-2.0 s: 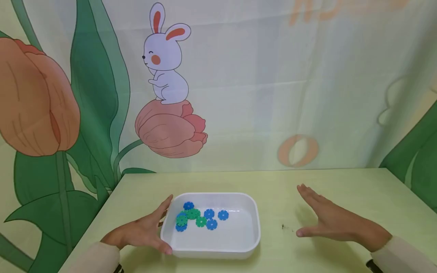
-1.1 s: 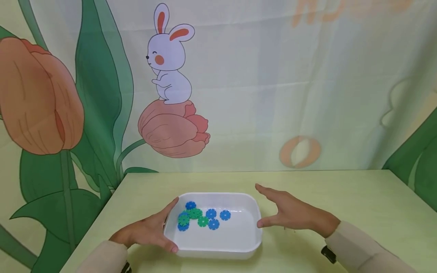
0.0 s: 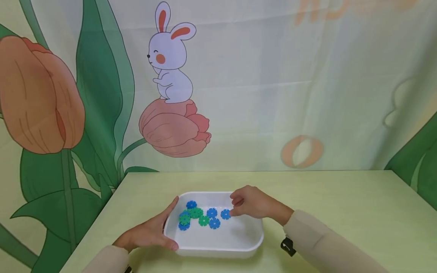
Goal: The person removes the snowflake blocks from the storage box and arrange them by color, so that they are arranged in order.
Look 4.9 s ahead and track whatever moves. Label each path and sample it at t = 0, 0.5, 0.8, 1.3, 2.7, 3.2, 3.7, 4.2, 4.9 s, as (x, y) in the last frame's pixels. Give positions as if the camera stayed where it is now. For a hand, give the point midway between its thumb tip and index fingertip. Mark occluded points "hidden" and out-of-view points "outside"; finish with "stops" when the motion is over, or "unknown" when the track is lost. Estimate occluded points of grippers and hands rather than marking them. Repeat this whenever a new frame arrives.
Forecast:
blue snowflake block: (226, 215) (226, 214) (226, 215) (226, 218) (253, 202) (272, 203) (288, 210) (290, 215) (289, 215)
right hand: (230, 201) (225, 205) (225, 207) (225, 213) (251, 196) (269, 197) (284, 203) stops

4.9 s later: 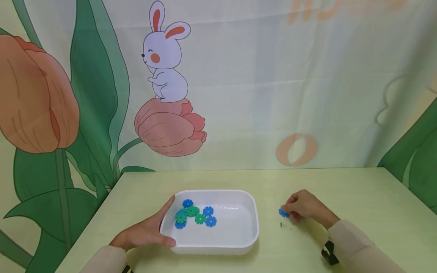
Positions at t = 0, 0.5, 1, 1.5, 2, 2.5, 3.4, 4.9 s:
right hand: (279, 204) (256, 195) (231, 195) (216, 198) (210, 193) (202, 199) (205, 207) (218, 202)

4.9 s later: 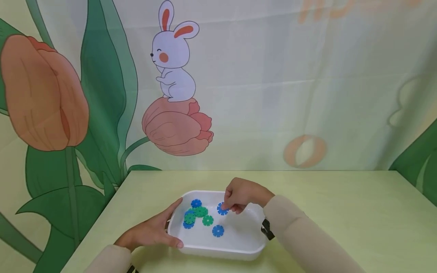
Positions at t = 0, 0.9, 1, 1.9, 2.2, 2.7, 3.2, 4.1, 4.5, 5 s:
blue snowflake block: (223, 209) (271, 204) (274, 203) (305, 213) (307, 214) stops
right hand: (224, 202) (269, 198) (273, 198) (302, 207) (304, 208) (304, 209) (304, 210) (305, 210) (301, 207) (280, 204)

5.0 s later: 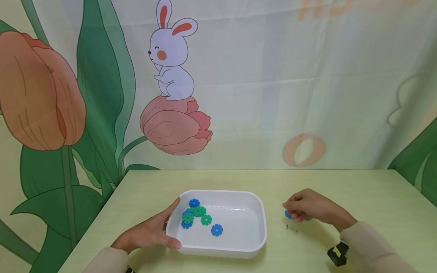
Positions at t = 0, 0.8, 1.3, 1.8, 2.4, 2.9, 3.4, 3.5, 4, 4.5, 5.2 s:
blue snowflake block: (217, 230) (217, 230) (217, 230) (217, 230) (217, 230) (216, 230) (216, 230) (216, 230) (218, 231) (216, 225) (226, 219)
right hand: (280, 203) (254, 204) (239, 206) (226, 211) (218, 221) (218, 221) (218, 223) (219, 223) (220, 222) (219, 218) (227, 212)

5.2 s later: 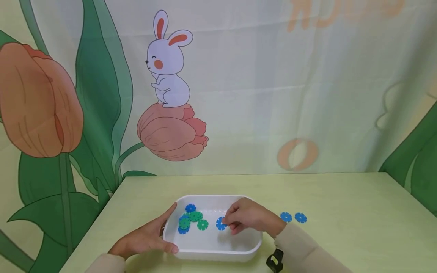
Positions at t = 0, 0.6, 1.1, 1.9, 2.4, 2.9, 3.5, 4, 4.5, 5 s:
blue snowflake block: (222, 223) (231, 218) (240, 215) (256, 211) (266, 210) (273, 208) (288, 207) (298, 207) (306, 208) (312, 211)
right hand: (224, 216) (232, 210) (241, 207) (255, 204) (263, 202) (270, 201) (284, 201) (293, 201) (301, 202) (308, 204)

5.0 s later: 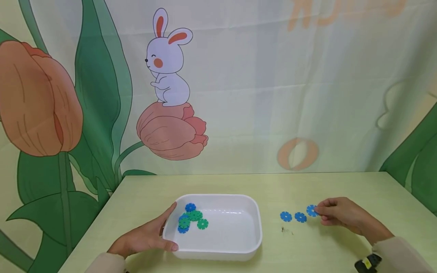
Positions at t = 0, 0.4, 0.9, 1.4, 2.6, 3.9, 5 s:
blue snowflake block: (312, 211) (315, 213) (316, 216) (317, 218) (317, 218) hidden (316, 218)
right hand: (308, 203) (311, 206) (312, 208) (312, 210) (314, 211) (256, 192) (215, 196)

